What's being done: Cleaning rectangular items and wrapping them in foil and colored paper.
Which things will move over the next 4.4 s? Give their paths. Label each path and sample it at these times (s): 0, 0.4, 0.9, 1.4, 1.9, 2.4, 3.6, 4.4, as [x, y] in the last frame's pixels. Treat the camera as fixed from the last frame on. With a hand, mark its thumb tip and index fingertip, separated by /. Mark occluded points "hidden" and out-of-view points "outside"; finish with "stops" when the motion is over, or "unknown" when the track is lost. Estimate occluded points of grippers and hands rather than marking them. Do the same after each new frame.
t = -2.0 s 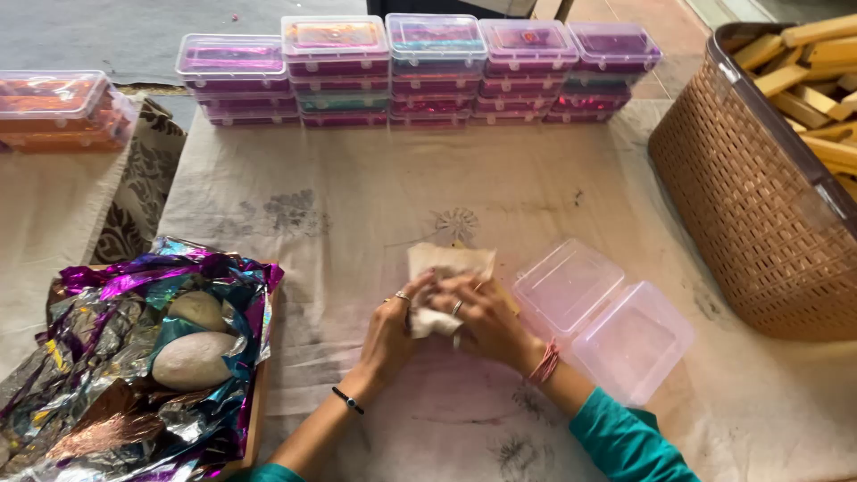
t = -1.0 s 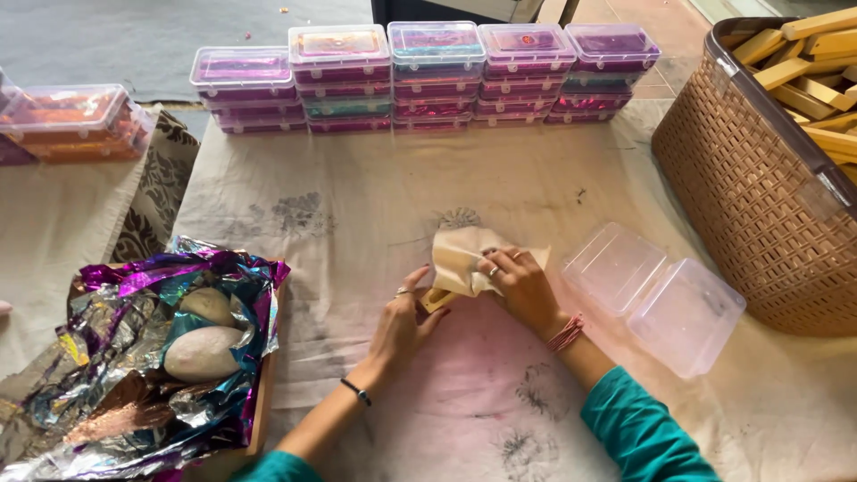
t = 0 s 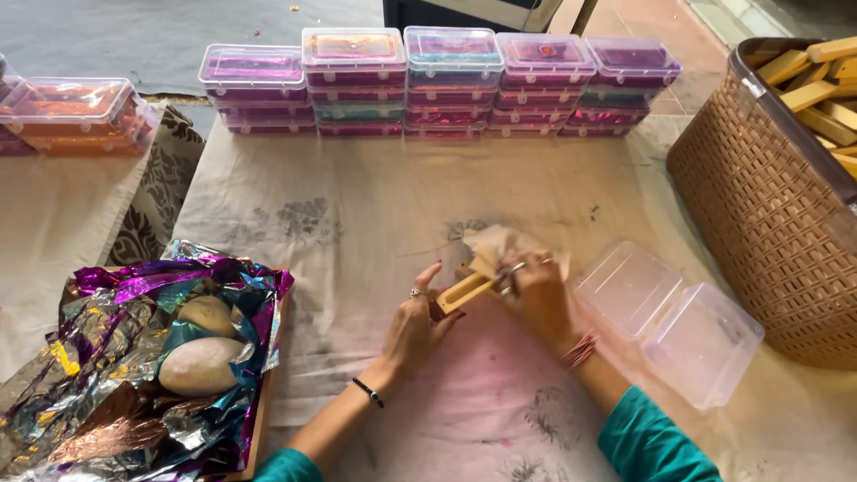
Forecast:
cream wiping cloth: [498, 249] [484, 255] [479, 275] [501, 254] [531, 236] [484, 260] [502, 267] [494, 269]
slotted yellow wooden block: [466, 291] [464, 292] [452, 305] [462, 289] [464, 287] [459, 296] [461, 299] [468, 306]
left hand: [459, 313]/[433, 261] [459, 315]/[429, 261] [458, 319]/[435, 266] [453, 310]/[427, 264] [436, 287]/[437, 295] [452, 305]/[446, 292] [456, 312]/[442, 294] [458, 324]/[447, 283]
right hand: [501, 282]/[499, 269] [492, 284]/[490, 269] [492, 294]/[485, 273] [512, 284]/[507, 264] [541, 264]/[543, 238] [511, 304]/[493, 284] [561, 277]/[546, 279] [503, 305]/[489, 282]

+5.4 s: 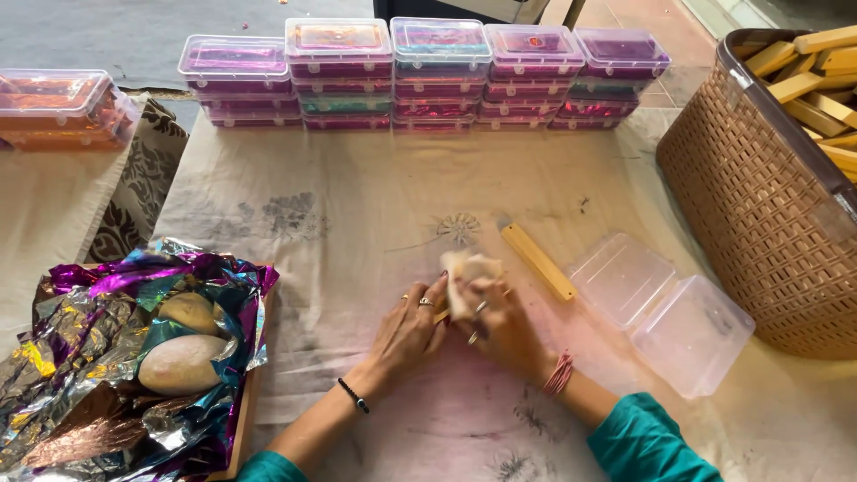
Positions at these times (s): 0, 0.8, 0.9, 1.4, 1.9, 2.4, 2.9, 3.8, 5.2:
cream wiping cloth: [469, 278] [487, 258] [462, 279] [458, 284] [488, 257] [463, 261] [463, 270] [466, 264] [450, 282]
slotted yellow wooden block: [443, 313] [456, 292] [466, 287] [481, 273] [453, 291] [434, 287] [437, 296] [442, 294] [483, 268]
left hand: [439, 323]/[442, 274] [446, 314]/[433, 262] [443, 316]/[438, 266] [438, 316]/[442, 267] [446, 315]/[441, 281] [418, 301]/[428, 278] [434, 307]/[443, 278] [442, 309]/[441, 279] [441, 315]/[439, 299]
right hand: [464, 316]/[461, 280] [493, 293]/[485, 273] [473, 316]/[462, 292] [463, 326]/[454, 310] [488, 291]/[480, 264] [468, 294]/[454, 265] [467, 307]/[453, 278] [476, 294]/[462, 272] [465, 316]/[445, 294]

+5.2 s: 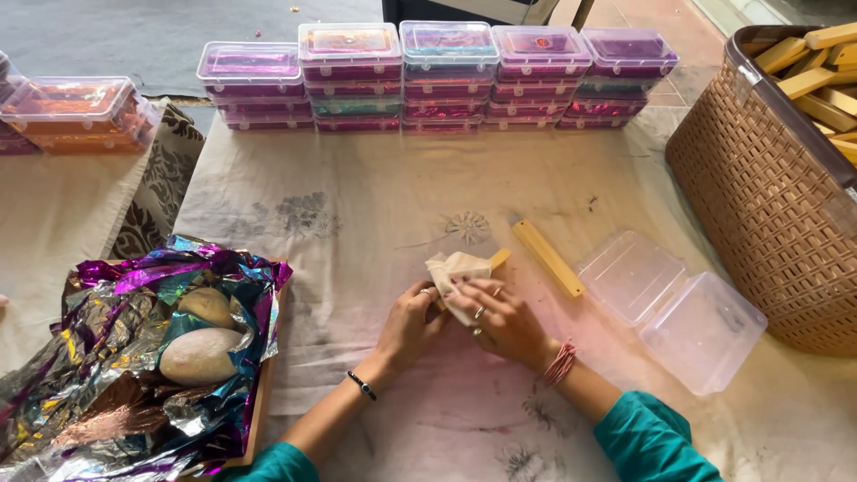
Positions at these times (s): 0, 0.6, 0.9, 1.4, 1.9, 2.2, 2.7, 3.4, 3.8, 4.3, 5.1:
cream wiping cloth: [458, 277] [484, 260] [454, 279] [454, 283] [451, 280] [500, 257] [484, 262] [484, 255] [448, 272] [458, 281] [469, 270]
slotted yellow wooden block: [490, 264] [458, 290] [496, 266] [496, 267] [495, 269] [464, 290] [455, 287] [457, 287] [490, 259] [478, 291] [470, 275]
left hand: [449, 310]/[447, 294] [454, 308]/[448, 294] [441, 310]/[442, 299] [443, 309]/[445, 296] [439, 312]/[442, 297] [455, 310]/[451, 295] [449, 301]/[449, 274] [453, 310]/[447, 278] [433, 308]/[432, 298] [459, 309]/[446, 310] [457, 301]/[454, 305]
right hand: [473, 310]/[453, 288] [487, 296]/[473, 277] [467, 314]/[450, 293] [466, 317]/[448, 297] [466, 319]/[448, 302] [498, 297]/[487, 278] [491, 293]/[481, 272] [490, 294]/[474, 271] [466, 320]/[449, 298] [477, 305]/[463, 281] [482, 310]/[465, 290]

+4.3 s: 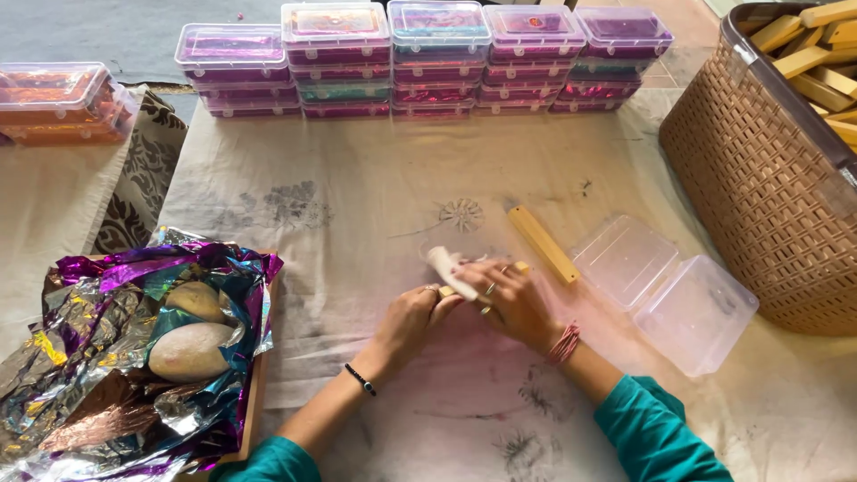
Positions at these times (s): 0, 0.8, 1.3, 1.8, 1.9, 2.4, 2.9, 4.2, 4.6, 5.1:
cream wiping cloth: [455, 272] [466, 261] [484, 248] [480, 262] [476, 266] [476, 263] [459, 261] [445, 285] [507, 232] [474, 240]
slotted yellow wooden block: [475, 283] [467, 267] [458, 279] [467, 289] [482, 305] [430, 273] [461, 282] [472, 268] [454, 279] [450, 282]
left hand: [456, 300]/[443, 301] [455, 292]/[451, 296] [441, 283]/[453, 290] [467, 335]/[452, 277] [477, 350]/[479, 298] [441, 295]/[436, 289] [455, 309]/[459, 303] [443, 314]/[430, 250] [446, 304]/[424, 249] [446, 304]/[425, 251]
right hand: [474, 296]/[461, 272] [479, 301]/[462, 281] [474, 296]/[480, 253] [507, 256]/[494, 258] [505, 255]/[490, 258] [518, 257]/[505, 259] [482, 275]/[482, 251] [452, 318]/[441, 299] [515, 255]/[517, 237] [493, 274]/[481, 245]

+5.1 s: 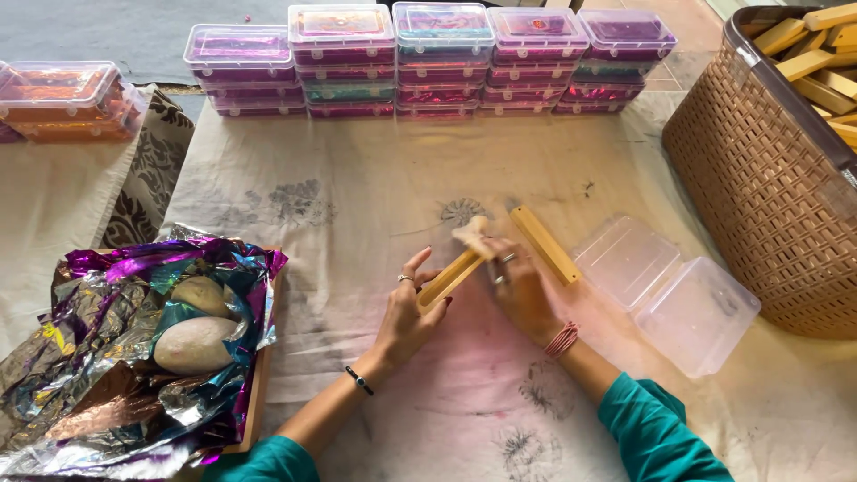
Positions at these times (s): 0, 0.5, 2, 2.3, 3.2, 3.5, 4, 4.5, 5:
cream wiping cloth: [474, 236] [528, 211] [461, 281] [452, 288] [454, 276] [490, 253] [496, 246] stops
slotted yellow wooden block: [450, 277] [389, 240] [380, 249] stops
slotted yellow wooden block: [545, 245] hidden hidden [513, 284] [469, 253] [460, 264] stops
left hand: [446, 300]/[425, 247] [378, 270]/[372, 242] [456, 303]/[451, 261] [433, 286]/[423, 277] [441, 293]/[429, 276] [442, 295]/[437, 275] [440, 303]/[437, 255] [438, 301]/[428, 250] [437, 295]/[427, 254]
right hand: [493, 269]/[480, 240] [531, 247]/[535, 219] [483, 277]/[481, 269] [457, 304]/[466, 268] [482, 293]/[451, 280] [501, 279]/[478, 251] [488, 269]/[476, 247] [490, 266]/[482, 242] [508, 265]/[488, 240]

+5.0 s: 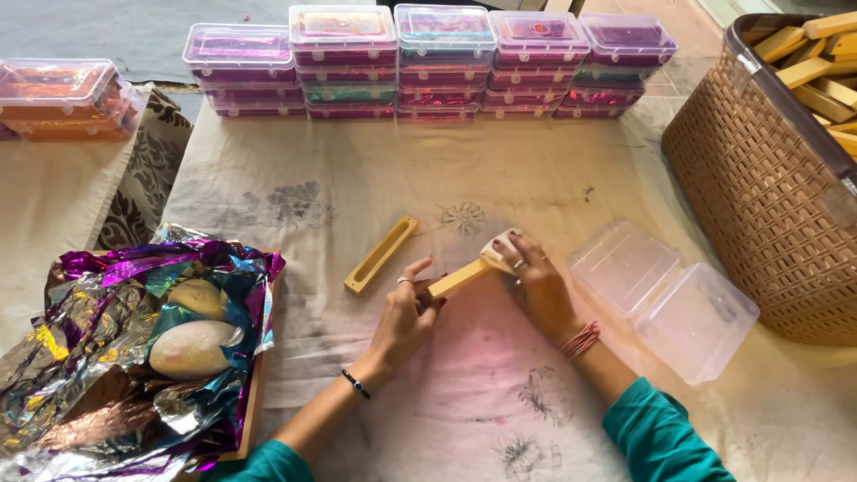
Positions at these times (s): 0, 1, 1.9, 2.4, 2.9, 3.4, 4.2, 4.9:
cream wiping cloth: [501, 249] [498, 251] [492, 265] [494, 276] [500, 266] [484, 279] [456, 283] [498, 253]
slotted yellow wooden block: [462, 277] [458, 272] [470, 275] [478, 276] [474, 275] [473, 271] [491, 261] [466, 280]
left hand: [438, 301]/[428, 260] [445, 295]/[430, 274] [459, 311]/[443, 277] [458, 311]/[449, 286] [456, 315]/[453, 277] [453, 311]/[453, 273] [438, 300]/[432, 291] [445, 306]/[449, 285]
right hand: [509, 272]/[489, 247] [513, 274]/[490, 245] [498, 287]/[481, 262] [497, 284]/[492, 272] [502, 275]/[493, 267] [488, 291]/[472, 283] [458, 315]/[446, 279] [491, 278]/[483, 251]

